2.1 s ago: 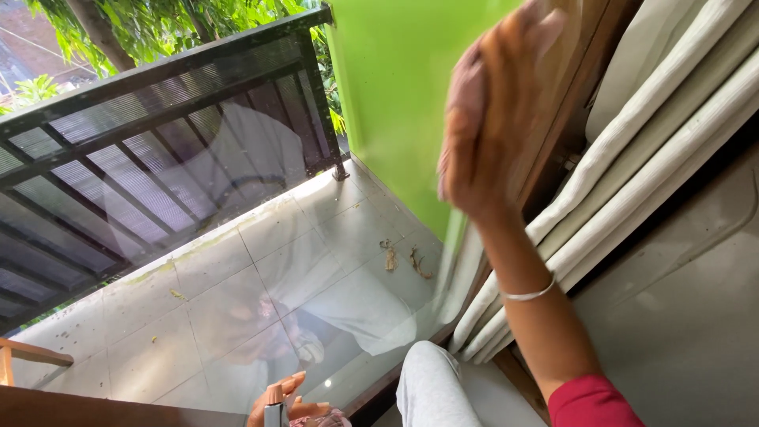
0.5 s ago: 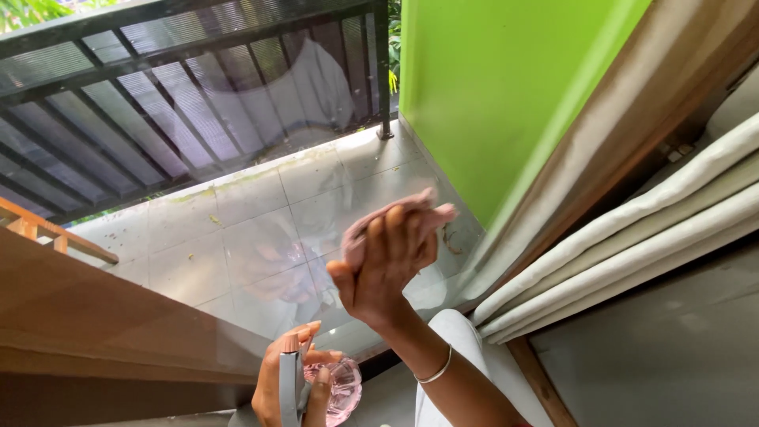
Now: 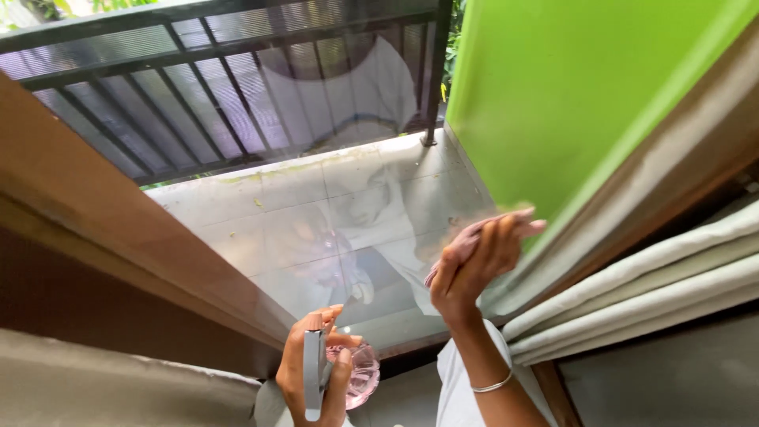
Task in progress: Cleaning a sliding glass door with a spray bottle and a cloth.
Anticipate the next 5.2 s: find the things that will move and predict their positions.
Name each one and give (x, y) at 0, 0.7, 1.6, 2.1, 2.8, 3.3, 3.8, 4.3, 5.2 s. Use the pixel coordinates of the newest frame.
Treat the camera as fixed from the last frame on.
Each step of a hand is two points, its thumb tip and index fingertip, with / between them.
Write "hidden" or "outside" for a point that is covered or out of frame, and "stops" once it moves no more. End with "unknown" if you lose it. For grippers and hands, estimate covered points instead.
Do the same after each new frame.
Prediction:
pink cleaning cloth: (477, 240) (362, 240) (239, 147) (347, 73) (168, 240) (403, 263) (290, 252) (257, 288) (420, 166)
pink spray bottle with grey trigger head: (337, 371) (289, 382) (274, 390) (270, 389) (251, 398) (258, 400) (255, 401) (239, 407) (301, 414)
left hand: (346, 359)/(334, 319) (300, 370)/(277, 326) (285, 379)/(265, 334) (284, 374)/(258, 333) (265, 380)/(238, 340) (271, 381)/(244, 341) (269, 381)/(243, 343) (249, 391)/(228, 352) (313, 392)/(293, 351)
right hand: (454, 250)/(473, 222) (316, 262)/(316, 241) (191, 190)/(140, 167) (304, 128)/(321, 2) (130, 286)/(80, 280) (386, 290)/(386, 257) (238, 292)/(249, 233) (208, 313)/(184, 300) (344, 195)/(419, 118)

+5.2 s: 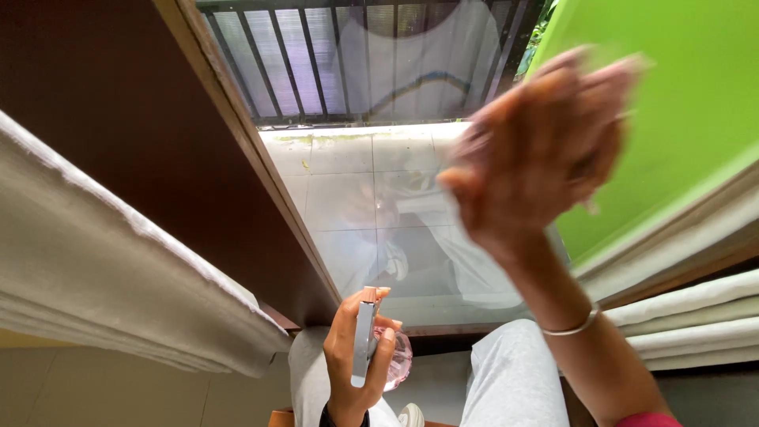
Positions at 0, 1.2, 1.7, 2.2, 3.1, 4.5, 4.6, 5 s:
pink cleaning cloth: (546, 128) (631, 161) (518, 223) (729, 199) outside (502, 176) (485, 197) (628, 177)
pink spray bottle with grey trigger head: (378, 351) (428, 336) (473, 310) (574, 288) (539, 293) (432, 308) (426, 306) (409, 308)
left hand: (389, 334)/(378, 291) (437, 322)/(433, 282) (483, 297)/(483, 258) (590, 276)/(602, 235) (552, 271)/(554, 227) (439, 286)/(432, 252) (432, 284)/(424, 251) (414, 287)/(405, 253)
right hand: (454, 148)/(556, 78) (560, 186)/(617, 139) (479, 230)/(473, 215) (719, 196)/outside outside (449, 199)/(469, 160) (432, 205)/(430, 192) (579, 187)/(595, 163)

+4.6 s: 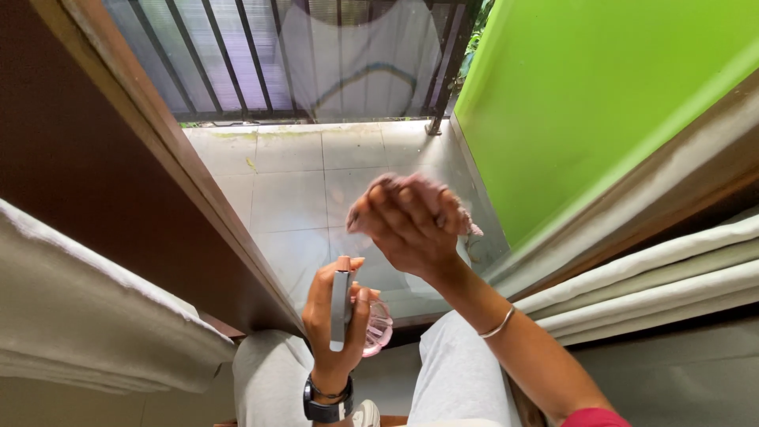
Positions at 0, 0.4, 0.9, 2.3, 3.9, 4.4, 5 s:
pink cleaning cloth: (415, 204) (544, 180) (410, 165) (364, 187) (313, 192) (382, 61) (396, 125)
pink spray bottle with grey trigger head: (358, 318) (341, 322) (368, 328) (400, 276) (446, 329) (457, 321) (505, 317)
left hand: (365, 295)/(355, 261) (347, 300)/(335, 265) (377, 305)/(368, 273) (426, 254)/(417, 212) (348, 184)/(358, 156) (464, 82)/(444, 17) (454, 144)/(480, 104)
right hand: (366, 213)/(360, 201) (502, 191)/(515, 168) (359, 181)/(360, 150) (375, 325)/(410, 250) (418, 322)/(442, 276) (427, 319)/(462, 275) (490, 293)/(516, 245)

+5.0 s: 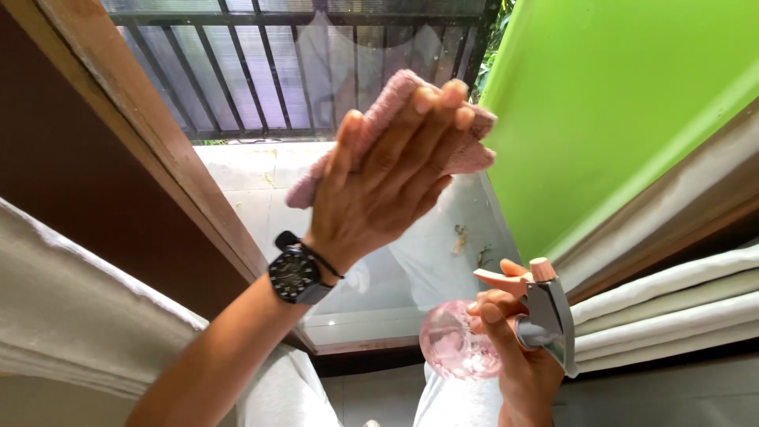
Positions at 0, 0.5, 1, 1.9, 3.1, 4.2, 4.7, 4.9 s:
pink cleaning cloth: (391, 136) (428, 228) (504, 102) (487, 132) (410, 291) (286, 288) (417, 114) (460, 159)
pink spray bottle with grey trigger head: (498, 332) (500, 339) (516, 339) (533, 325) (460, 389) (469, 381) (501, 372) (511, 364)
left hand: (450, 155)/(472, 117) (440, 234)/(486, 226) (574, 131)/(631, 96) (537, 171)/(569, 143) (403, 273)/(432, 241) (302, 278)/(244, 261) (500, 145)/(488, 80) (511, 190)/(543, 157)
right hand: (483, 307)/(513, 259) (478, 322)/(497, 285) (500, 319)/(531, 285) (519, 305)/(567, 255) (429, 363)/(434, 310) (449, 375)/(459, 313) (485, 362)/(496, 309) (492, 352)/(495, 307)

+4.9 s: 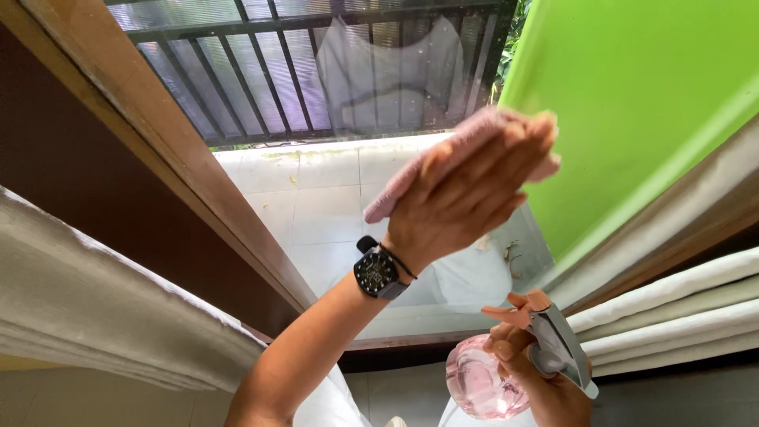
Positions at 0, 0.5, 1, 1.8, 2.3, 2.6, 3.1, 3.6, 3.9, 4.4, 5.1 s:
pink cleaning cloth: (463, 157) (300, 167) (464, 110) (365, 158) (576, 92) (584, 189) (620, 149) (695, 166) (607, 226) (708, 136) (713, 205)
pink spray bottle with grey trigger head: (516, 362) (519, 346) (517, 340) (561, 337) (581, 341) (602, 335) (657, 346) (678, 361) (677, 362) (696, 369) (691, 374)
left hand: (515, 186)/(546, 152) (366, 177)/(341, 129) (550, 134)/(563, 75) (449, 183)/(423, 121) (662, 110)/(717, 55) (660, 203)/(713, 170) (694, 184)/(736, 123) (753, 188)/outside (645, 240)/(693, 213) outside (756, 223)/outside
right hand: (497, 349)/(501, 304) (507, 327)/(534, 279) (499, 321)/(530, 275) (544, 316)/(568, 278) (565, 318)/(590, 283) (581, 320)/(605, 282) (631, 316)/(654, 288) (653, 334)/(681, 303) (658, 336)/(685, 304) (671, 337)/(702, 309) (677, 351)/(722, 317)

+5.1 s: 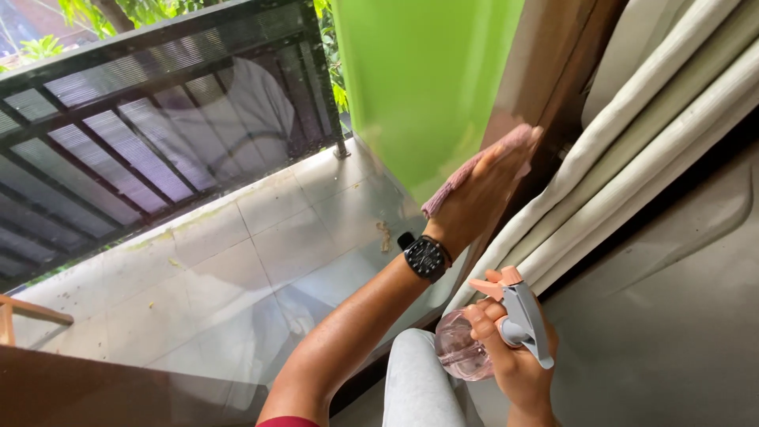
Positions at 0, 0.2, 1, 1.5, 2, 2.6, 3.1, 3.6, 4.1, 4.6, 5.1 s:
pink cleaning cloth: (477, 168) (423, 222) (324, 202) (246, 284) (78, 255) (156, 320) outside (167, 354) outside (159, 381) (154, 330)
pink spray bottle with grey trigger head: (491, 334) (484, 333) (429, 348) (394, 363) (323, 394) (296, 409) (293, 413) (303, 414) (302, 406) (308, 405) (313, 412)
left hand: (510, 171)/(526, 133) (452, 229)/(471, 196) (383, 204)/(390, 155) (312, 270)/(307, 241) (204, 244)/(151, 199) (234, 299)/(213, 279) (102, 287)/(6, 243) (232, 338)/(223, 320) (1, 343)/outside (216, 358)/(194, 337) (230, 309)/(201, 277)
right hand: (477, 319)/(498, 272) (471, 314)/(486, 271) (407, 331)/(423, 286) (373, 346)/(384, 303) (303, 384)/(310, 330) (267, 401)/(277, 348) (274, 408)/(280, 347) (285, 407)/(289, 350) (283, 401)/(291, 342) (286, 402)/(291, 347) (289, 403)/(302, 348)

